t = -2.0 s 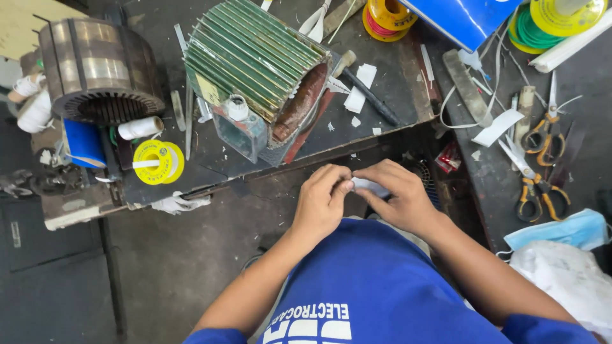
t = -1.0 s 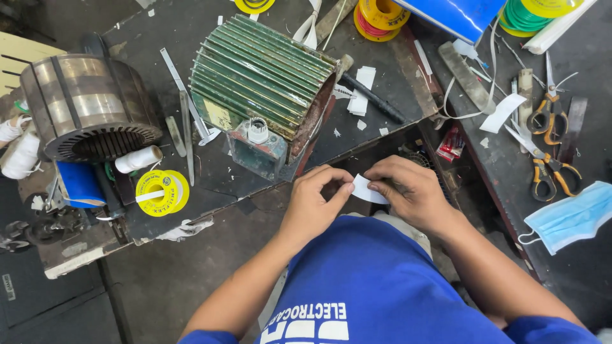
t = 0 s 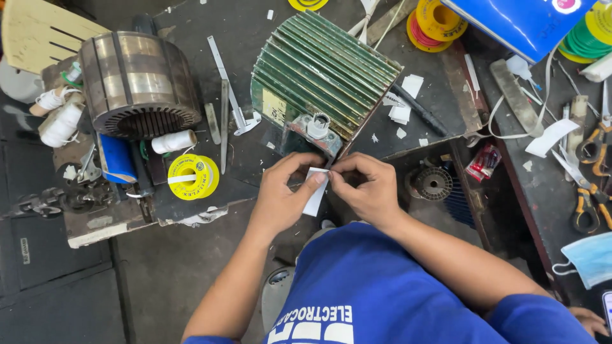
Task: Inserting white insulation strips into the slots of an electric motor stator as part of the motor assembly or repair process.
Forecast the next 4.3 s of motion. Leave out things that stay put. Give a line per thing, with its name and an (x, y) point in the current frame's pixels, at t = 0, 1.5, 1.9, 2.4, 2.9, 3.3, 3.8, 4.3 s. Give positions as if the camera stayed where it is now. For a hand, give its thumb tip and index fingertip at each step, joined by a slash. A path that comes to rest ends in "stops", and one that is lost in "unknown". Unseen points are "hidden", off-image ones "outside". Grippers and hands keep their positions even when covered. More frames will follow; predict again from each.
white insulation strip: (316, 191) (336, 179) (340, 178) (323, 179) (346, 180) (365, 193) (392, 243) (421, 236)
left hand: (324, 172)/(322, 160) (346, 166)/(337, 157) (344, 157)/(340, 156) (328, 152)/(332, 153) (348, 161)/(344, 155) (357, 166)/(347, 158) (402, 222)/(411, 218) (418, 239)/(416, 240)
right hand: (329, 171)/(332, 173) (347, 161)/(355, 165) (346, 161)/(355, 162) (330, 162)/(346, 164) (357, 158)/(359, 163) (376, 166)/(381, 171) (398, 243)/(400, 212) (415, 252)/(409, 227)

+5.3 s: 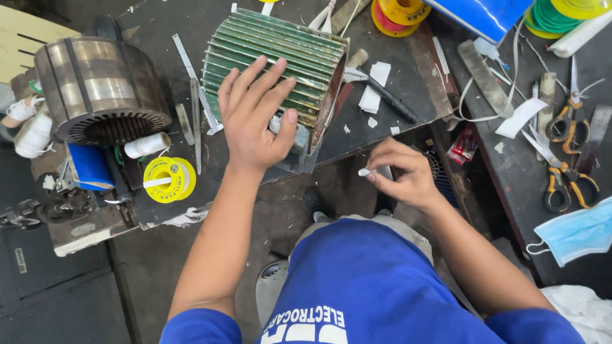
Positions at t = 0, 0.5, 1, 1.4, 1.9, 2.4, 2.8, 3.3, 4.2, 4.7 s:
white insulation strip: (375, 173) (324, 114) (319, 115) (320, 119) (321, 117) (321, 116) (324, 113) (326, 114) hidden hidden
right hand: (366, 175)/(368, 172) (311, 108)/(314, 106) (310, 108)/(318, 114) (312, 118)/(310, 106) (313, 120)/(312, 111) (317, 124)/(323, 111) (331, 117)/(332, 118) (329, 117)/(329, 116) (315, 124)/(321, 119) (321, 116)/(326, 115)

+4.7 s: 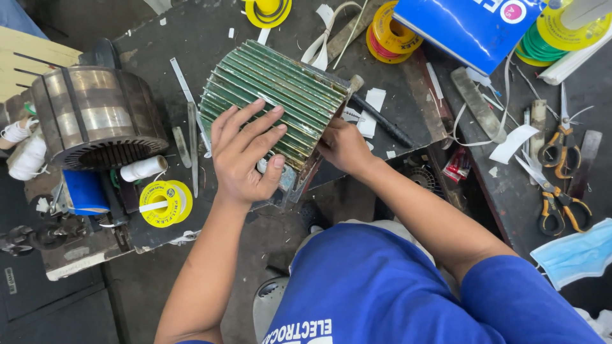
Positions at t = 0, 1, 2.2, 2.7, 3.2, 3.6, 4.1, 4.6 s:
green finned motor stator housing: (274, 113) (276, 113) (288, 107) (284, 102) (278, 99) (275, 123) stops
left hand: (280, 159)/(290, 133) (283, 157)/(289, 131) (246, 184)/(254, 176) (269, 139)/(276, 152) (270, 138)/(277, 144) (207, 169)/(200, 144) (225, 138)/(221, 100) (272, 177)/(267, 143)
right hand: (319, 143)/(323, 142) (313, 142)/(320, 147) (340, 70)/(334, 50) (324, 51)/(324, 47) (323, 51)/(316, 40) (354, 137)/(341, 123) (371, 135)/(371, 131) (399, 130)/(394, 118)

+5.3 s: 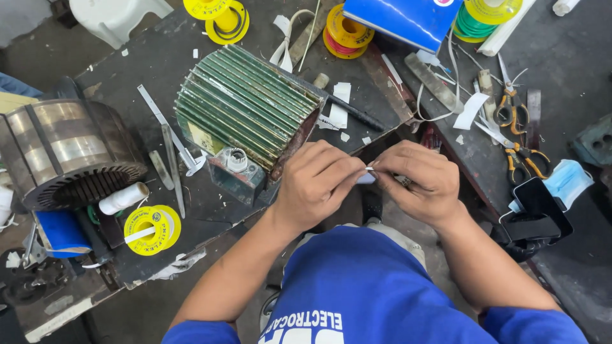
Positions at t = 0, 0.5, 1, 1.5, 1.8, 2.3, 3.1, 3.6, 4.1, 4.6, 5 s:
white insulation strip: (366, 176) (370, 167) (372, 189) (371, 207) (360, 207) (373, 193) (366, 216) (365, 211) (360, 225) (315, 242) (241, 221)
left hand: (366, 168)/(365, 167) (351, 188)/(351, 184) (373, 188)/(374, 178) (363, 198)/(360, 200) (348, 198)/(352, 198) (355, 213)/(353, 204) (355, 209)/(353, 212) (347, 199)/(348, 202) (353, 226)/(364, 225) (298, 225)/(295, 219) (246, 197)/(238, 186)
right hand: (370, 170)/(371, 169) (390, 158)/(388, 151) (380, 188)/(379, 181) (370, 194)/(369, 194) (359, 199)/(358, 196) (380, 181)/(371, 167) (366, 207)/(364, 205) (355, 220)/(353, 198) (357, 237)/(349, 215) (306, 223)/(301, 221) (256, 200)/(259, 200)

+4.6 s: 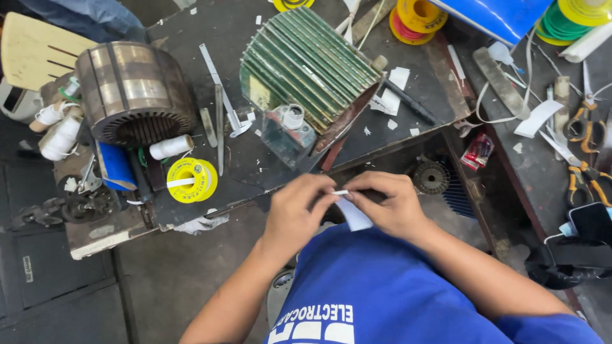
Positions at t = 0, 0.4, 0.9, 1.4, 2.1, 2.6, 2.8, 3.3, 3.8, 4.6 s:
white insulation strip: (353, 212) (284, 180) (273, 169) (293, 172) (322, 208) (369, 225) (385, 209) (386, 178) (338, 122) hidden
left hand: (339, 193)/(338, 186) (292, 158)/(287, 145) (293, 150)/(293, 139) (299, 161)/(297, 141) (322, 188)/(324, 177) (369, 203)/(369, 199) (378, 204)/(380, 204) (347, 178)/(350, 177) (305, 64)/(317, 57) (307, 60)/(314, 56)
right hand: (346, 193)/(343, 190) (300, 163)/(303, 163) (289, 157)/(295, 163) (303, 155)/(306, 160) (327, 189)/(336, 193) (364, 225)/(361, 195) (377, 221)/(373, 198) (371, 181)/(371, 173) (333, 124)/(339, 124) (333, 127)/(338, 123)

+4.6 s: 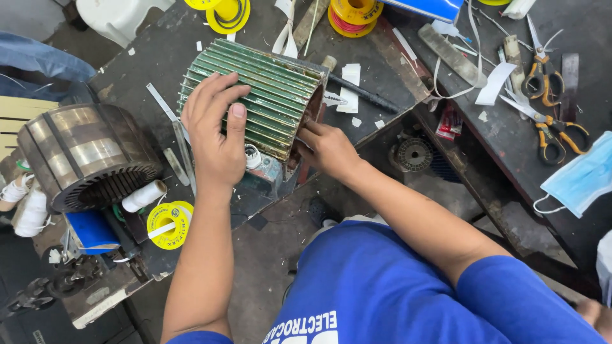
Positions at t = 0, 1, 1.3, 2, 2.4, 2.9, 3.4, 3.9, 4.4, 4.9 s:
green finned motor stator housing: (252, 110) (250, 117) (249, 120) (249, 118) (248, 118) (248, 118) (249, 113) (249, 114) (250, 120) (267, 94)
left hand: (238, 101)/(248, 89) (227, 125)/(241, 106) (225, 132)/(239, 110) (226, 131)/(238, 108) (225, 135)/(237, 113) (225, 132)/(238, 112) (226, 128)/(239, 108) (227, 132)/(239, 112) (243, 135)/(250, 114) (284, 212)/(297, 206)
right hand: (297, 142)/(300, 138) (316, 143)/(321, 131) (310, 141)/(309, 138) (304, 145)/(306, 144) (304, 141)/(310, 146) (312, 143)/(313, 137) (307, 143)/(311, 137) (306, 150)/(311, 149) (317, 125)/(319, 122) (310, 67)/(308, 44)

